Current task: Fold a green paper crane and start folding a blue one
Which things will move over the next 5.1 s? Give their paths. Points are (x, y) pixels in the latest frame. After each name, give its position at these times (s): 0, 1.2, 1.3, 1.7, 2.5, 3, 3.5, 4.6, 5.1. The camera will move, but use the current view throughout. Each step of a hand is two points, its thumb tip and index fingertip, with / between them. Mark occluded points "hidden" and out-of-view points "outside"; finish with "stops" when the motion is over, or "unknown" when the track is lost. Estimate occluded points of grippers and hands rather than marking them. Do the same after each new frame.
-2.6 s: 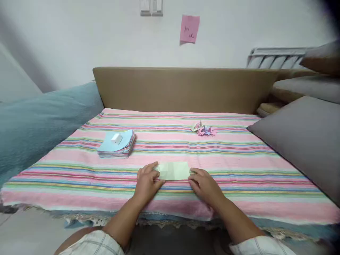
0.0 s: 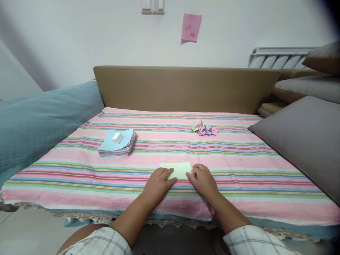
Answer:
left hand: (172, 182)/(177, 180) (171, 183)/(177, 179) (171, 183)/(177, 179) (164, 183)/(169, 180) (162, 179)/(161, 170) (162, 179)/(161, 183) (161, 186)/(165, 188) (162, 183)/(170, 177) (160, 174)/(157, 176)
right hand: (189, 172)/(194, 179) (189, 181)/(185, 180) (191, 180)/(187, 180) (193, 179)/(189, 181) (191, 176)/(191, 165) (191, 172)/(189, 168) (192, 177)/(190, 174) (193, 182)/(185, 180) (191, 174)/(193, 180)

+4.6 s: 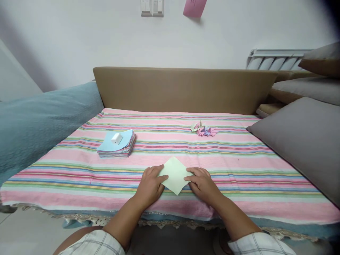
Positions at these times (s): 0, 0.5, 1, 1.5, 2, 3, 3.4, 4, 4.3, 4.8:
light green origami paper: (175, 175) (174, 170) stops
left hand: (161, 183)/(169, 177) (159, 175)/(156, 177) (157, 173)/(153, 176) (173, 185)/(178, 181) (178, 200)/(182, 185) (157, 183)/(155, 186) (160, 183)/(161, 179) (167, 188)/(168, 178) (157, 181)/(157, 180) (158, 177)/(158, 172)
right hand: (192, 182)/(184, 180) (190, 175)/(191, 180) (191, 174)/(195, 179) (191, 174)/(194, 176) (183, 183)/(177, 180) (198, 178)/(196, 181) (188, 181)/(185, 179) (184, 182)/(181, 180) (194, 178)/(194, 183) (191, 178)/(189, 172)

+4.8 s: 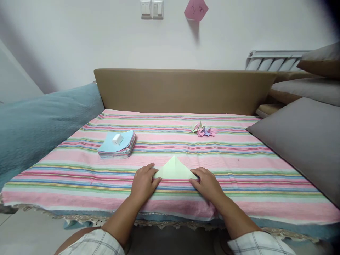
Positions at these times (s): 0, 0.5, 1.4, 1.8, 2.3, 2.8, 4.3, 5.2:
light green origami paper: (175, 169) (173, 169) (176, 177) (175, 175) (174, 175) (175, 173) stops
left hand: (159, 178)/(158, 173) (162, 182)/(161, 182) (166, 187)/(172, 183) (165, 188)/(171, 184) (169, 194)/(174, 191) (159, 179)/(166, 175) (174, 192)/(177, 182) (174, 192)/(177, 182)
right hand: (191, 178)/(190, 172) (194, 177)/(191, 178) (186, 187)/(183, 180) (185, 189)/(181, 192) (195, 183)/(187, 184) (195, 182)/(188, 180) (189, 177)/(186, 172) (195, 181)/(192, 181)

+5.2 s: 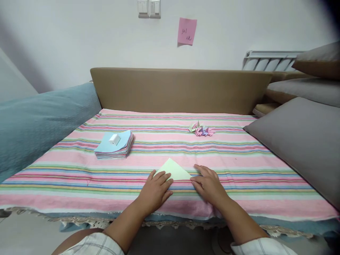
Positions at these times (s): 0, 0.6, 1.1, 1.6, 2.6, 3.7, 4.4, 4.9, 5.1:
light green origami paper: (173, 171) (171, 171) (171, 171) (172, 172) (172, 182) (172, 174) stops
left hand: (172, 192)/(175, 181) (155, 185)/(155, 185) (151, 181)/(149, 182) (152, 181)/(153, 179) (152, 185)/(157, 180) (160, 167)/(156, 172) (162, 173)/(159, 162) (166, 181)/(163, 167) (167, 184)/(165, 179)
right hand: (193, 181)/(190, 181) (194, 180)/(191, 181) (192, 180)/(190, 178) (190, 178)/(189, 176) (196, 184)/(186, 180) (187, 172)/(183, 167) (177, 178)/(172, 173) stops

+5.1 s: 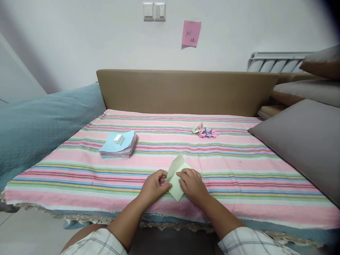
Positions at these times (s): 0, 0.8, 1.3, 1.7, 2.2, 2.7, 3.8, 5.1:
left hand: (170, 185)/(169, 180) (172, 190)/(174, 187) (172, 191)/(175, 185) (171, 191)/(172, 186) (169, 190)/(169, 177) (168, 182)/(171, 174) (168, 177)/(171, 177) (163, 183)/(168, 183)
right hand: (180, 179)/(176, 174) (183, 178)/(182, 181) (182, 179)/(177, 176) (182, 181)/(175, 176) (179, 186)/(174, 181) (177, 186)/(174, 185) (180, 190)/(178, 191) (180, 190)/(176, 190)

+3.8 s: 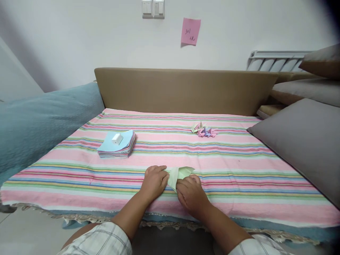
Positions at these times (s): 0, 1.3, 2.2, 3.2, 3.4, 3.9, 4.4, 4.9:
left hand: (167, 176)/(170, 177) (161, 183)/(167, 183) (167, 178)/(166, 182) (167, 178)/(166, 182) (167, 179)/(169, 177) (169, 181)/(170, 173) (168, 185)/(174, 176) (169, 189)/(179, 179)
right hand: (178, 190)/(176, 191) (179, 189)/(174, 189) (200, 164)/(197, 160) (191, 162)/(182, 158) (189, 163)/(181, 159) (186, 167)/(177, 164) (185, 168)/(177, 171) (183, 174)/(179, 173)

